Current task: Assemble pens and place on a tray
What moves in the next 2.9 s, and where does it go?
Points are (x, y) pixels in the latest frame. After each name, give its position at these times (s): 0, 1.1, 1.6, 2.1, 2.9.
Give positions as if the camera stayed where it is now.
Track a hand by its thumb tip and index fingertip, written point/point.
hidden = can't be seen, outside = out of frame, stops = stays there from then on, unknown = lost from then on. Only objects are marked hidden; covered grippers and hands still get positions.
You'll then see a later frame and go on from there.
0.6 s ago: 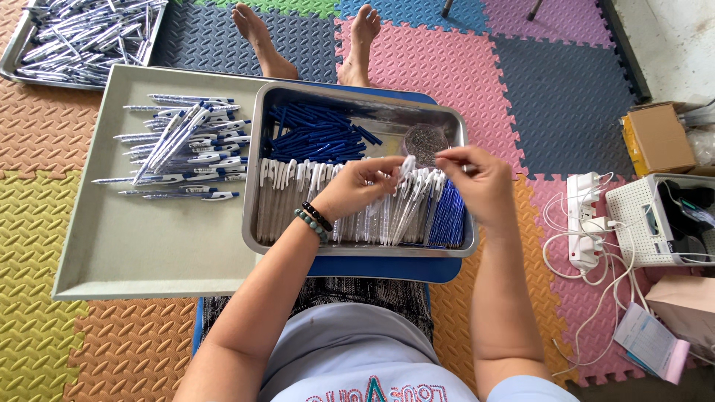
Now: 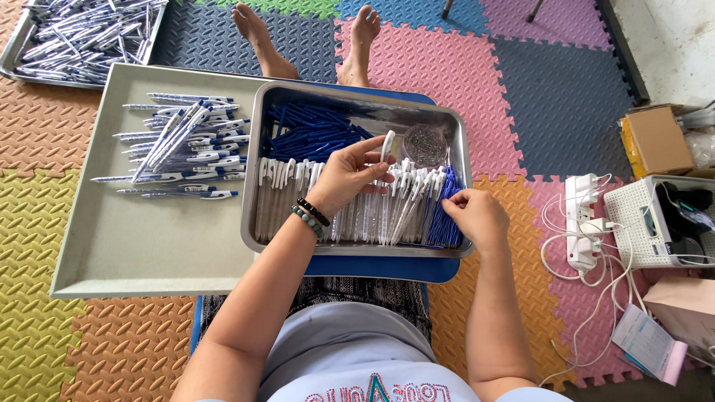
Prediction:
clear pen barrel with white clip: (387, 151) (394, 169) (393, 164) (354, 130) (364, 136)
thin blue ink refill: (449, 190) (449, 125) (407, 136) hidden hidden
dark blue pen plunger: (369, 136) (369, 136) (369, 136) (372, 139) (384, 143)
left hand: (389, 167)/(387, 136) (393, 184)/(396, 165) (393, 181)/(396, 162) (359, 142)/(357, 126) (369, 148)/(365, 131)
right hand: (444, 203)/(450, 207) (452, 122)/(487, 97) (407, 133)/(417, 115) (378, 131)/(376, 129) (395, 145)/(395, 135)

